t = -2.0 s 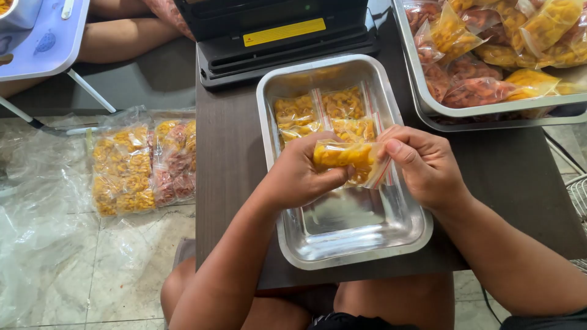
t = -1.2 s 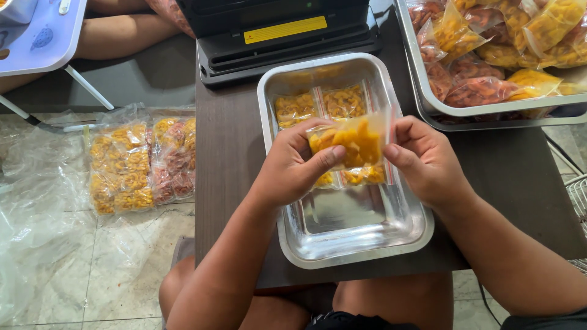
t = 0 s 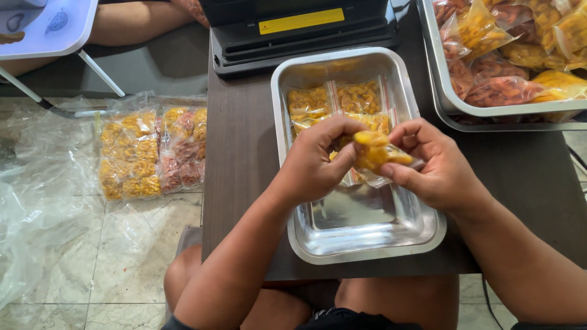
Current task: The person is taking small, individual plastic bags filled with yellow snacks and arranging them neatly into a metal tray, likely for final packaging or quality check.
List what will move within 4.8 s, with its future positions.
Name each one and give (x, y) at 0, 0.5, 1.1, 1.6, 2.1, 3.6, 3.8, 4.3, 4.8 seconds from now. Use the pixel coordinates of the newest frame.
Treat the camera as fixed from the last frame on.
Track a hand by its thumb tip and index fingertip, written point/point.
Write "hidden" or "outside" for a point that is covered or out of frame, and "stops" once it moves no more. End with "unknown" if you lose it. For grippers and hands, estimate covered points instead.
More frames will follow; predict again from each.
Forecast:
small zip bag of yellow snacks: (378, 155) (376, 184) (374, 189) (375, 199) stops
small zip bag of yellow snacks: (573, 32) (573, 32) (573, 32) (573, 32) (573, 32) (550, 52) (486, 92) (363, 139) (371, 158)
left hand: (357, 141)/(367, 132) (354, 185)/(376, 169) (348, 176)/(336, 186) (355, 170)/(338, 182) (365, 149)/(347, 157) (358, 141)/(340, 151) (379, 160)/(376, 138) (354, 156)/(350, 104) (367, 138)/(368, 146)
right hand: (383, 169)/(389, 141) (392, 176)/(391, 172) (364, 185)/(375, 174) (371, 191)/(376, 175) (541, 72)/(552, 54) (537, 80)/(543, 71) (463, 156)/(481, 111) (419, 148)/(414, 122) (392, 138)/(390, 147)

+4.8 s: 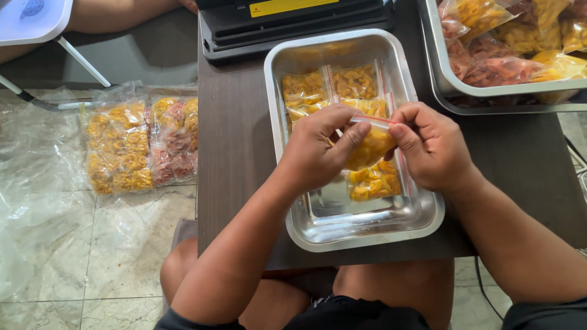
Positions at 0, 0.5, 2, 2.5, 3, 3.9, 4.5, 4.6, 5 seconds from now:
small zip bag of yellow snacks: (370, 142) (368, 129) (396, 148) (393, 144) (384, 154) (387, 150) (368, 141) (368, 150) (381, 164)
left hand: (366, 123)/(366, 132) (376, 140)/(371, 120) (378, 153)/(382, 117) (376, 139)/(366, 127) (365, 130)/(371, 134) (357, 121)/(358, 108) (367, 141)/(365, 112) (379, 156)/(374, 112) (386, 177)/(382, 134)
right hand: (390, 123)/(388, 132) (399, 125)/(398, 127) (385, 160)/(386, 147) (384, 152)/(377, 138) (382, 158)/(375, 148) (392, 151)/(383, 138) (393, 159)/(398, 105) (389, 159)/(399, 113) (400, 166)/(414, 124)

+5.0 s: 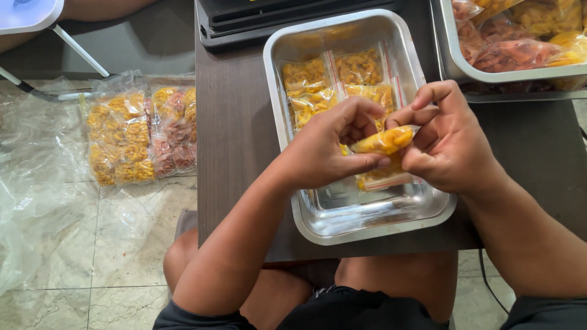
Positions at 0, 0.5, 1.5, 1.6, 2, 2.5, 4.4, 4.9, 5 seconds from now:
small zip bag of yellow snacks: (383, 151) (379, 152) (355, 165) (345, 175) (336, 177) (332, 167) (334, 184) stops
small zip bag of yellow snacks: hidden hidden hidden hidden hidden hidden (503, 43) (384, 114) (384, 126)
left hand: (389, 166)/(385, 121) (383, 159)/(377, 136) (343, 169)/(337, 164) (331, 178)/(322, 177) (332, 166)/(337, 151) (355, 205)/(341, 208) (383, 131)/(381, 102) (360, 122)/(363, 123) (353, 129)/(362, 127)
right hand: (404, 154)/(420, 110) (390, 152)/(403, 93) (375, 174)/(374, 154) (370, 181)/(367, 173) (379, 160)/(373, 156) (390, 141)/(391, 140) (512, 100)/(551, 26) (457, 156)/(434, 69) (422, 163)/(431, 68)

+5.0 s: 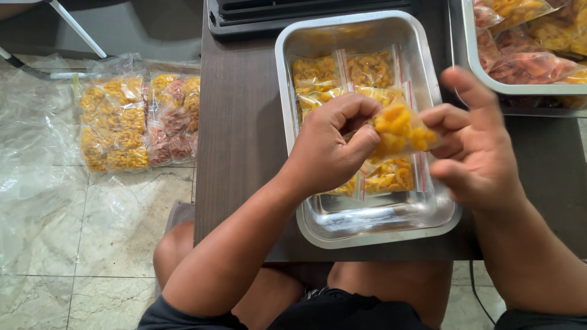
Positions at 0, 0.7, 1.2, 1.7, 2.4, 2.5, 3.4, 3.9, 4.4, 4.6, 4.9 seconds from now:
small zip bag of yellow snacks: (400, 131) (395, 137) (414, 127) (396, 168) (384, 187) (379, 188) (389, 191) (390, 194) (388, 194) (388, 197) (398, 194)
left hand: (368, 132)/(378, 131) (387, 143)/(365, 144) (392, 138)/(367, 137) (385, 175)/(390, 151) (351, 167)/(353, 170) (350, 170)/(358, 168) (350, 169)/(343, 181) (348, 167)/(343, 180) (357, 169)/(342, 179) (378, 170)/(356, 179) (383, 175)/(361, 175)
right hand: (438, 172)/(451, 75) (412, 167)/(420, 86) (417, 147)/(433, 74) (419, 175)/(406, 116) (400, 197)/(392, 171) (386, 198)/(378, 172) (394, 191)/(391, 177) (387, 192)/(391, 190) (376, 201)/(391, 188) (376, 205)/(387, 199) (405, 180)/(410, 177)

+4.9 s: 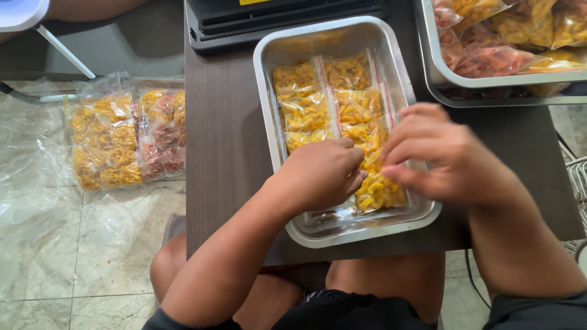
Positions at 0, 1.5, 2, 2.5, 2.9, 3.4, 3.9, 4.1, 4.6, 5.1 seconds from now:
small zip bag of yellow snacks: (477, 11) hidden (357, 124) (345, 117) (353, 117) (350, 116) (358, 119) (362, 117) (363, 116) (368, 118)
left hand: (366, 173)/(345, 175) (371, 144)/(356, 99) (364, 129)/(341, 122) (350, 114)/(329, 95) (360, 135)/(348, 83) (353, 126)/(322, 58) (352, 141)/(348, 82) (361, 134)/(356, 113) (346, 123)/(345, 101) (346, 121)/(341, 81)

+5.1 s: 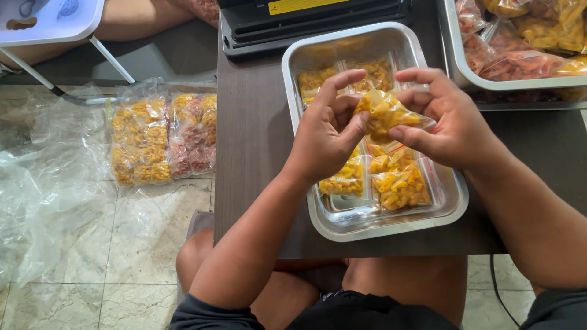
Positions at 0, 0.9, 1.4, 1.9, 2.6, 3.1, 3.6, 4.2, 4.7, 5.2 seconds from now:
small zip bag of yellow snacks: (390, 114) (379, 134) (353, 192) (348, 200) stops
small zip bag of yellow snacks: hidden hidden hidden hidden hidden hidden hidden hidden outside (523, 36)
left hand: (369, 117)/(365, 78) (355, 130)/(367, 90) (311, 84)/(302, 54) (322, 89)/(312, 58) (340, 94)/(341, 80) (334, 92)/(332, 115) (331, 92)/(335, 116) (338, 96)/(334, 121) (342, 99)/(329, 124) (349, 100)/(338, 121)
right hand: (394, 135)/(397, 82) (401, 136)/(407, 122) (375, 193)/(370, 184) (371, 204)/(356, 196) (366, 208)/(345, 197) unknown

